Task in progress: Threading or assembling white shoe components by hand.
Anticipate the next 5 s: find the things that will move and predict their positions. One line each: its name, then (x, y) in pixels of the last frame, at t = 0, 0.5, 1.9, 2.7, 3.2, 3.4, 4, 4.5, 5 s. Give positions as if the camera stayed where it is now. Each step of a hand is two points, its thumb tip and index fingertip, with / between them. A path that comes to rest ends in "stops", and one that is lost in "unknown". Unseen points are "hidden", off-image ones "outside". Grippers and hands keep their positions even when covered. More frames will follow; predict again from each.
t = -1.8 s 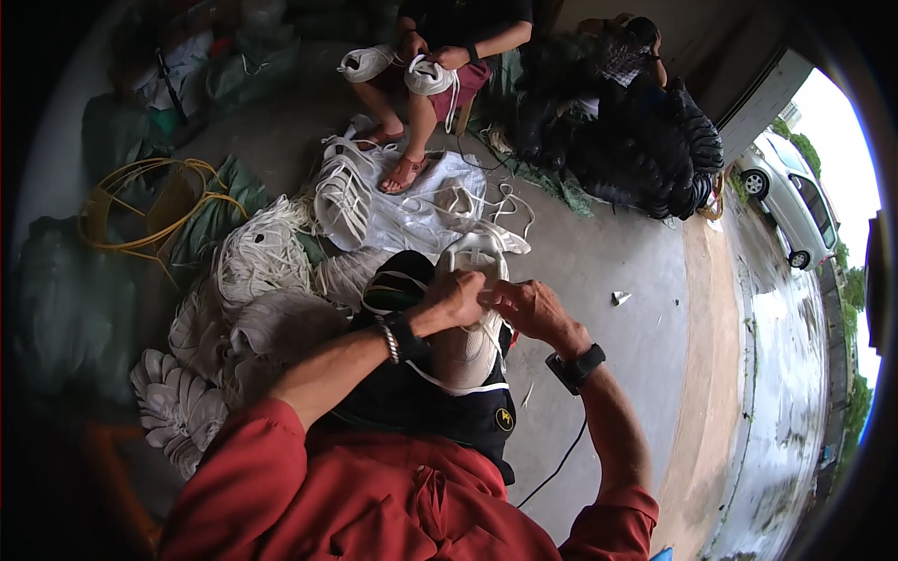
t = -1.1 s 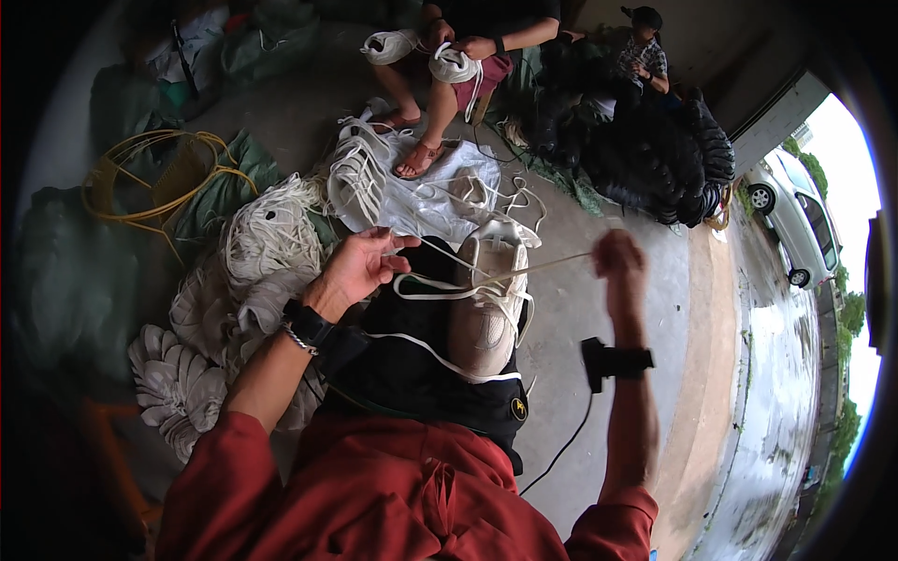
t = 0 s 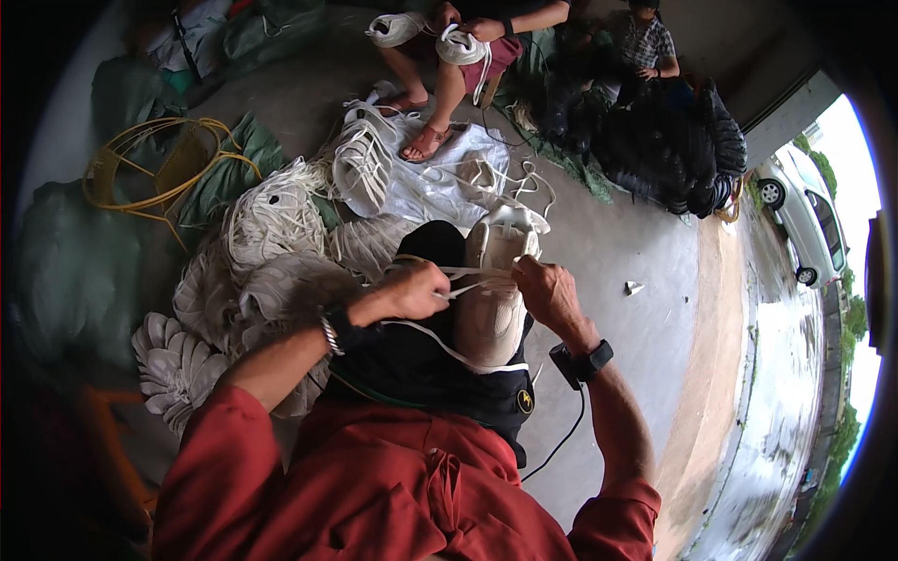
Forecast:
white shoelace: (477, 279) (509, 274) (489, 271) (518, 288) (515, 282) (513, 283) (510, 287) (504, 287) (496, 282)
left hand: (446, 300)/(439, 294) (480, 273)/(475, 269) (443, 250)/(432, 261) (492, 276)/(487, 266) (450, 236)/(455, 213) (465, 240)/(469, 242) (470, 267)/(466, 277) (467, 259)/(462, 260) (465, 257)/(470, 251)
right hand: (518, 276)/(522, 271) (605, 274)/(611, 277) (523, 275)/(526, 276) (728, 381)/(724, 379) (697, 397)/(693, 405) (674, 413)/(671, 419) (640, 417)/(637, 420) (600, 346)/(597, 348) (527, 278)/(518, 284)

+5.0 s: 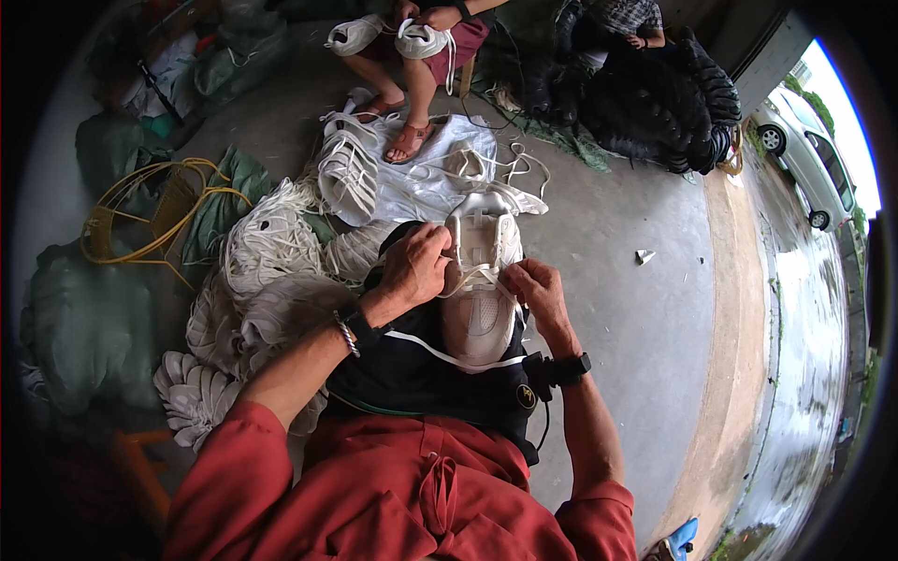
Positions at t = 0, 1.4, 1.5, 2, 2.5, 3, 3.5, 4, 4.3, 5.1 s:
left hand: (442, 255)/(446, 248) (455, 262)/(453, 256) (456, 264)/(454, 261) (526, 340)/(522, 330) (477, 256)/(481, 253) (456, 250)/(452, 254) (474, 259)/(463, 251) (469, 257)/(462, 248) (462, 256)/(464, 249) (441, 244)/(438, 244)
right hand: (514, 267)/(506, 274) (515, 262)/(506, 243) (513, 264)/(506, 244) (509, 264)/(505, 247) (512, 264)/(514, 259) (474, 254)/(469, 250) (504, 251)/(501, 244) (499, 259)/(489, 241) (493, 254)/(484, 231) (491, 246)/(487, 238)

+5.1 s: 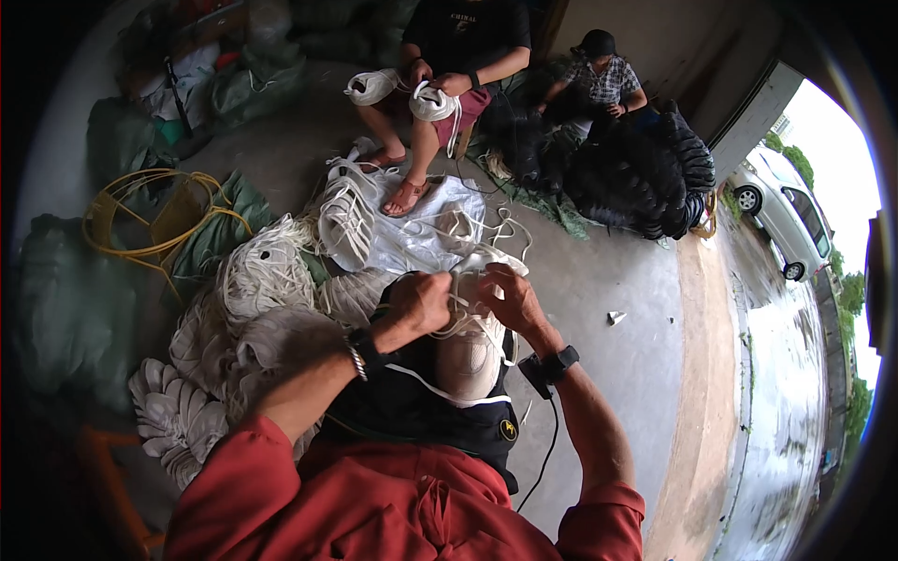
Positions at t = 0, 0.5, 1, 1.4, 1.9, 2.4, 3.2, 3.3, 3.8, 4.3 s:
white shoelace: (470, 311) (416, 312) (456, 311) (471, 325) (473, 323) (474, 328) (478, 322) (480, 302) (464, 312) (480, 315)
left hand: (438, 292)/(436, 292) (433, 371)/(444, 356) (447, 330)/(447, 330) (453, 300)/(452, 295) (454, 305)/(455, 297) (462, 305)/(460, 296) (463, 302)/(462, 292) (461, 295)/(458, 285) (401, 305)/(396, 310) (340, 301)/(340, 285)
right hand: (481, 297)/(478, 291) (424, 313)/(423, 310) (475, 280)/(474, 264) (492, 289)/(485, 277) (491, 295)/(488, 284) (484, 308)/(481, 293) (504, 291)/(502, 278) (533, 273)/(533, 265) (632, 288)/(632, 300) (656, 340)/(654, 335)

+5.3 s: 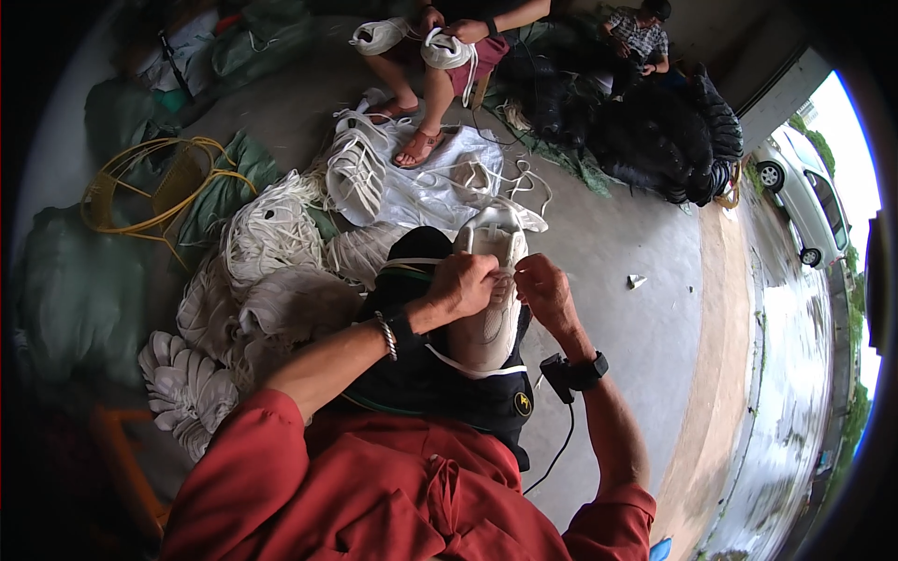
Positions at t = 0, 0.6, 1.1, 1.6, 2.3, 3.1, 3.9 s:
white shoelace: (501, 282) (492, 285) (491, 279) (498, 280) (474, 273) (486, 285) (491, 271)
left hand: (492, 276)/(489, 273) (483, 277)/(487, 285) (477, 278)/(481, 266) (494, 284)/(496, 287) (405, 247)/(396, 265) (470, 274)/(471, 271) (463, 272)/(458, 271)
right hand: (517, 279)/(517, 274) (507, 290)/(507, 281) (515, 286)/(514, 278) (510, 283)/(510, 274) (514, 281)/(513, 274) (506, 274)/(508, 272) (537, 269)/(550, 271)

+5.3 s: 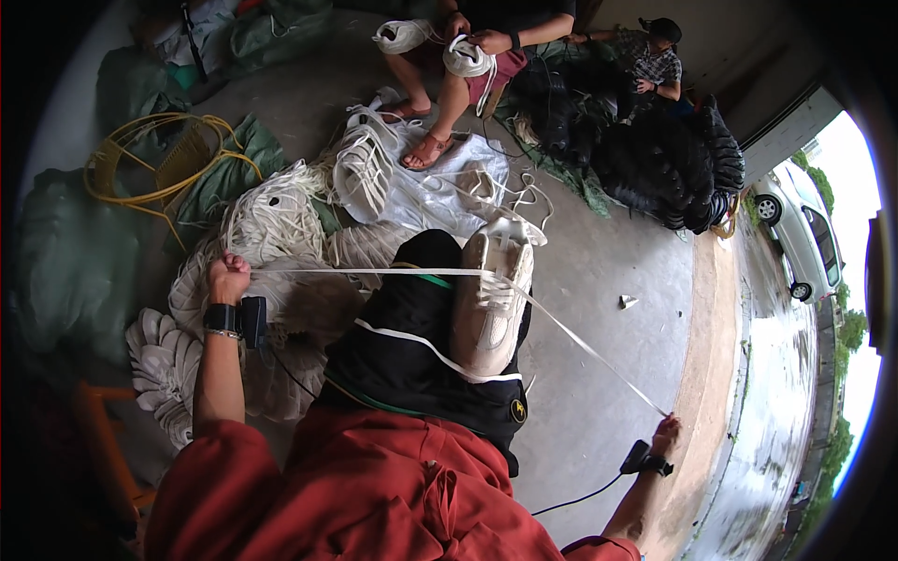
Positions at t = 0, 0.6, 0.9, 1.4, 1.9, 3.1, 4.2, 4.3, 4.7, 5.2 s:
left hand: (226, 251)/(225, 251) (292, 256)/(291, 259) (414, 239)/(416, 243) (465, 268)/(461, 274) (468, 270)/(462, 272) (472, 278)/(488, 265) (550, 392)/(541, 384) (543, 380)/(533, 369) (500, 272)/(501, 273) (504, 268)/(502, 267)
right hand: (678, 419)/(674, 414) (530, 283)/(524, 284) (528, 278)/(524, 278) (523, 271)/(525, 263) (496, 261)/(494, 251) (547, 270)/(548, 264) (516, 281)/(511, 262) (516, 278)/(510, 261) (523, 274)/(513, 265) (522, 276)/(520, 270)

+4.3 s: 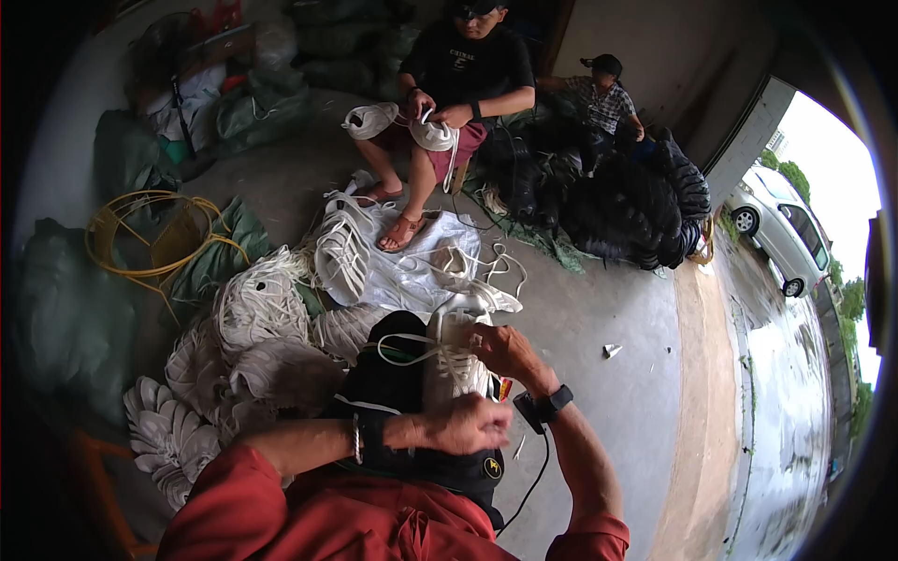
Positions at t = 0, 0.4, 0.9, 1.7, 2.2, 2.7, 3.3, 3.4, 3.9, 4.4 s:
white shoelace: (449, 360) (465, 366) (461, 368) (452, 344) (456, 347) (456, 344) (465, 347) stops
left hand: (505, 437)/(495, 428) (462, 343)/(463, 343) (468, 338)/(466, 338) (365, 307)/(370, 312) (289, 299)/(293, 303) (422, 352)/(419, 348) (422, 340)/(423, 323) (422, 341)/(423, 331) (434, 339)/(431, 336) (432, 343)/(430, 336)
right hand: (479, 347)/(472, 331) (486, 342)/(476, 335) (483, 345)/(481, 339) (559, 287)/(545, 296) unknown

